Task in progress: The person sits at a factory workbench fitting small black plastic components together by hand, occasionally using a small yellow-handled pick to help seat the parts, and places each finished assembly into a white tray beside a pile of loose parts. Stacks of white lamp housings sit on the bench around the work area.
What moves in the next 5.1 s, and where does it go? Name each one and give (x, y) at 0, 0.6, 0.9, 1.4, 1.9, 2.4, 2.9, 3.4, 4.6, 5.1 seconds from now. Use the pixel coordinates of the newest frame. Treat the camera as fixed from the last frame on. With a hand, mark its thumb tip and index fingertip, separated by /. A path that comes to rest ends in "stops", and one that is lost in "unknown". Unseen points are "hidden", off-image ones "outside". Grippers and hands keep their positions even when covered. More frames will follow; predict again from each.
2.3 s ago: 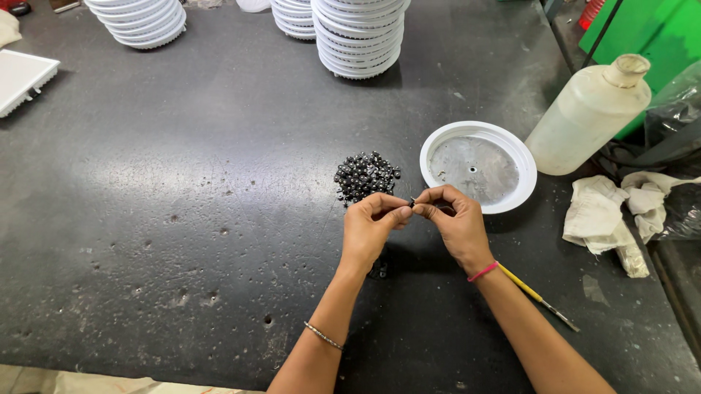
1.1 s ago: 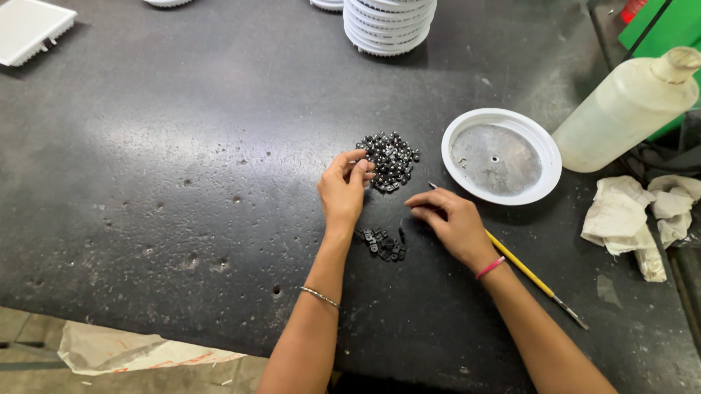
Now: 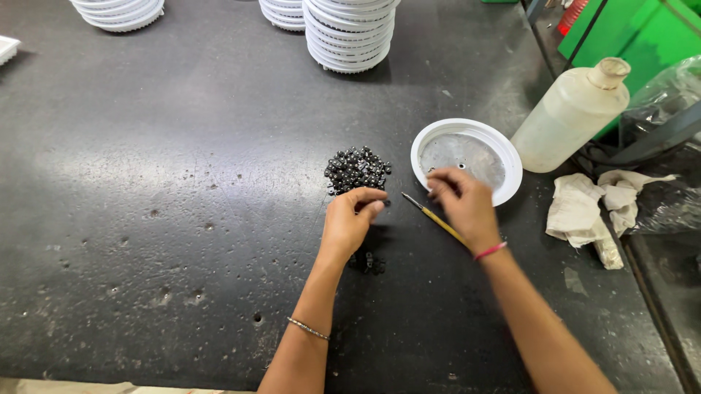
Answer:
small black plastic part: (387, 202) (380, 188) (386, 189) (394, 198) (405, 201) (404, 193) (379, 182) (370, 177) (392, 202) (406, 204)
left hand: (381, 204)/(384, 196) (373, 191)/(376, 185) (383, 197)/(382, 190) (391, 203)/(388, 198) (399, 208)/(398, 201) (398, 200)/(396, 194) (371, 180)/(372, 176) (365, 181)/(373, 174) (387, 204)/(389, 199) (405, 210)/(402, 206)
right hand: (430, 187)/(429, 180) (436, 166)/(437, 163) (414, 183)/(417, 181) (399, 201)/(406, 197) (421, 203)/(409, 197) (409, 197)/(408, 192) (433, 170)/(430, 166) (444, 164)/(445, 161) (415, 207)/(416, 203) (417, 204)/(422, 199)

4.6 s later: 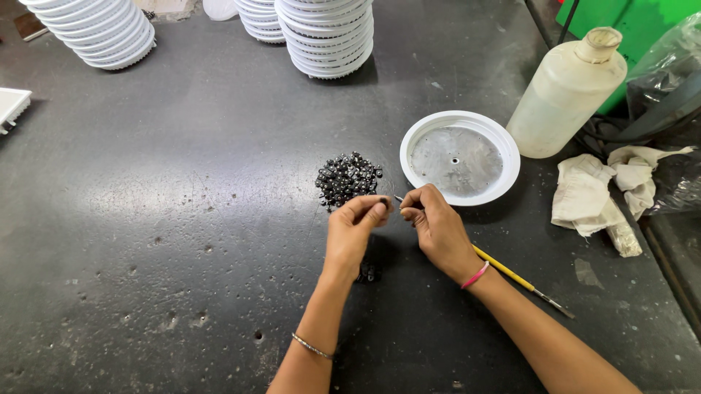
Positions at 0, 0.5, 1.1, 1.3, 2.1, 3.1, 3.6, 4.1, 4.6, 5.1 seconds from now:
small black plastic part: (389, 204) (402, 205) (415, 207) (414, 207) hidden hidden hidden hidden hidden hidden
small black plastic part: hidden hidden hidden hidden hidden (359, 191) (396, 213) (380, 186) (381, 186) (398, 194)
small bunch of black plastic pieces: (367, 273) (367, 273) (367, 273) (367, 273) (342, 267) (381, 252) (394, 247) stops
left hand: (383, 207)/(386, 201) (401, 212)/(399, 207) (413, 215)/(411, 208) (412, 216)/(410, 208) (331, 182)/(329, 176) (355, 192)/(355, 186) (390, 213)/(391, 204) (377, 194)/(380, 185) (377, 193)/(379, 185) (394, 200)/(391, 195)
right hand: (411, 208)/(412, 203) (413, 204)/(418, 199) (428, 203)/(421, 201) (422, 203)/(419, 201) (362, 279)/(350, 248) (396, 227)/(384, 188) (406, 213)/(418, 163) (444, 166)/(442, 157) (430, 166)/(432, 164) (404, 195)/(405, 191)

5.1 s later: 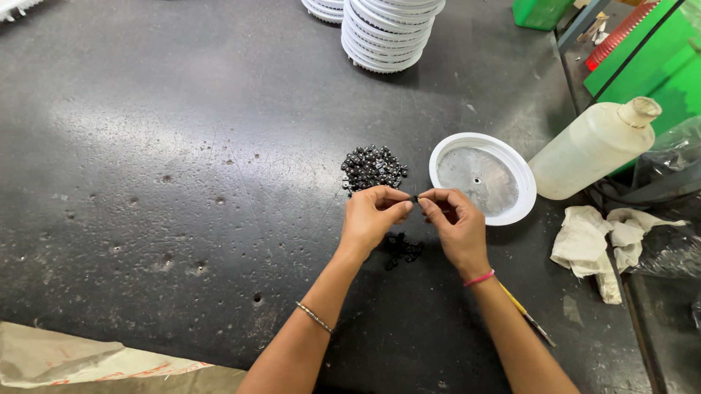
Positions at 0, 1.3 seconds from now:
left hand: (409, 204)/(406, 198) (397, 216)/(395, 205)

